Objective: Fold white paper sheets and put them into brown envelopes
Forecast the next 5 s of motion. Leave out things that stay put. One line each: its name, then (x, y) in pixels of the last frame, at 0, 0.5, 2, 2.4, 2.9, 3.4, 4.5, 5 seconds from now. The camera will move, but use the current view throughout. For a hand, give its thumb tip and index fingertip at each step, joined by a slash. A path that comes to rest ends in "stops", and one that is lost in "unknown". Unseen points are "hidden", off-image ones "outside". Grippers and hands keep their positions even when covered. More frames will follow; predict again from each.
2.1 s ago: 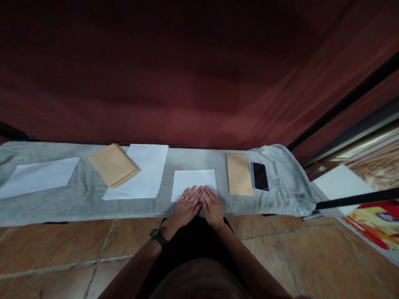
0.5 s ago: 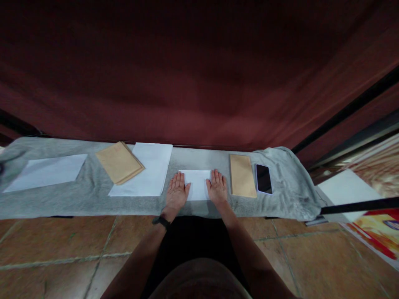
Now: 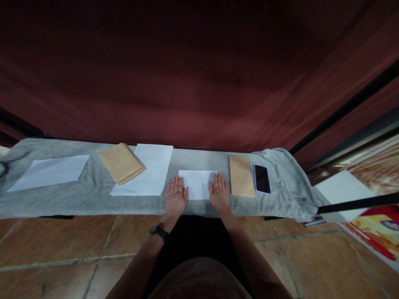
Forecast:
left hand: (186, 190)/(181, 179) (191, 199)/(188, 187) (195, 201)/(195, 189) (191, 188)/(189, 178) (182, 187)/(177, 179) (182, 182)/(180, 186) (184, 207)/(189, 197) (182, 201)/(188, 196)
right hand: (210, 185)/(215, 176) (204, 196)/(207, 185) (205, 194)/(205, 184) (202, 181)/(203, 173) (208, 179)/(212, 171) (210, 180)/(213, 171) (216, 205)/(206, 197) (214, 198)/(208, 193)

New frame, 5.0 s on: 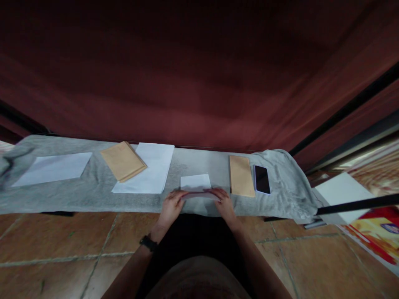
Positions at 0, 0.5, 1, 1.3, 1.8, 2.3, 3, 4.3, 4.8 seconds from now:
left hand: (183, 199)/(188, 195) (186, 176)/(184, 181) (190, 181)/(187, 176) (187, 185)/(193, 183) (180, 199)/(192, 196) (210, 189)/(211, 181) (191, 189)/(192, 178) (189, 204)/(196, 194) (192, 204)/(193, 189)
right hand: (214, 198)/(208, 192) (213, 184)/(212, 177) (214, 183)/(212, 178) (216, 183)/(211, 179) (215, 205)/(206, 194) (212, 208)/(204, 196) (215, 208)/(205, 197) (213, 196)/(208, 186) (197, 200)/(198, 188)

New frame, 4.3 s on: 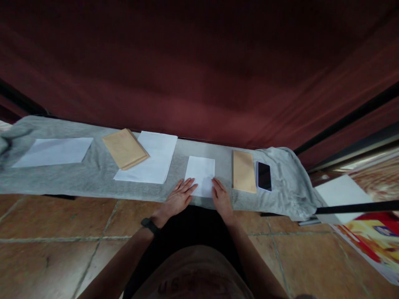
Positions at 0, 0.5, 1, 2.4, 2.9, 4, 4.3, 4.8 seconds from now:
left hand: (191, 196)/(198, 187) (193, 196)/(195, 182) (198, 193)/(197, 179) (195, 177)/(192, 167) (195, 177)/(191, 166) (197, 198)/(200, 187) stops
right hand: (214, 190)/(210, 179) (198, 193)/(200, 181) (209, 193)/(211, 182) (209, 168)/(212, 160) (203, 185)/(205, 175) (210, 194)/(213, 183) (203, 199)/(203, 188) (204, 202)/(206, 190)

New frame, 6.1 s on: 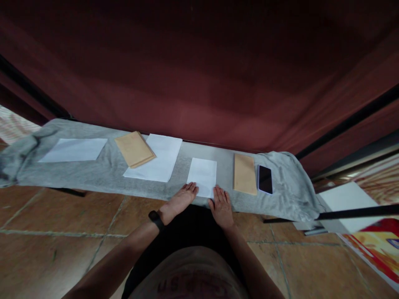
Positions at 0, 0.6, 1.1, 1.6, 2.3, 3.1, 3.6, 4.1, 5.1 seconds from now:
left hand: (189, 195)/(198, 190) (189, 195)/(196, 191) (203, 188)/(205, 179) (201, 172)/(200, 163) (210, 174)/(212, 166) (188, 184)/(190, 182) (188, 179)/(189, 174) (191, 176)/(188, 169) (192, 177)/(190, 172)
right hand: (211, 200)/(214, 189) (206, 199)/(205, 188) (211, 197)/(205, 189) (210, 197)/(205, 189) (210, 197)/(205, 189) (211, 187)/(208, 182) (214, 182)/(215, 177) (213, 181)/(217, 173) (201, 183)/(202, 175)

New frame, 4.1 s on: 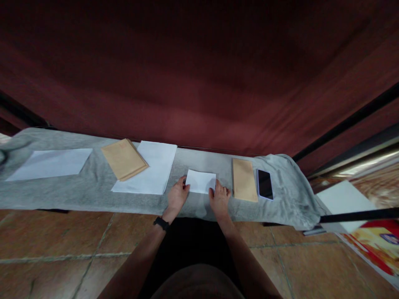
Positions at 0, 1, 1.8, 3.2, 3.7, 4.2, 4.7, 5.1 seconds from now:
left hand: (188, 186)/(185, 178) (189, 187)/(187, 181) (203, 193)/(200, 182) (208, 185)/(203, 176) (197, 185)/(191, 175) (197, 186)/(190, 176) (193, 187)/(188, 176) (191, 190)/(187, 179)
right hand: (212, 190)/(216, 181) (199, 193)/(200, 184) (209, 194)/(211, 183) (208, 189)/(208, 178) (209, 185)/(214, 176) (203, 192)/(204, 182) (206, 197)/(211, 186) (207, 197)/(212, 186)

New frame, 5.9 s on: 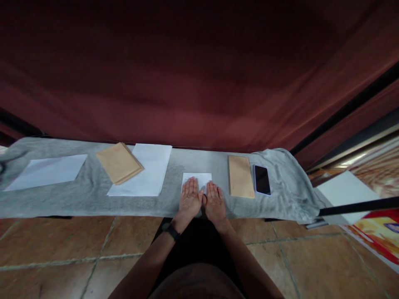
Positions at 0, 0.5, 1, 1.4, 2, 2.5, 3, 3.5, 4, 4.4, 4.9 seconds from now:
left hand: (200, 192)/(195, 181) (196, 186)/(191, 176) (194, 187)/(191, 177) (194, 186)/(188, 176) (197, 198)/(197, 185) (200, 208)/(201, 197) (202, 207)/(202, 196) (201, 209)/(202, 196) (202, 208)/(203, 195) (204, 201)/(207, 191) (212, 192)/(214, 184)
right hand: (206, 197)/(207, 185) (205, 195)/(207, 184) (198, 184)/(200, 175) (203, 184)/(207, 175) (205, 185)/(209, 175) (188, 195)/(185, 190) (187, 180)/(184, 175) (198, 194)/(197, 185) (205, 204)/(206, 191) (207, 205)/(207, 192) (209, 205)/(207, 196)

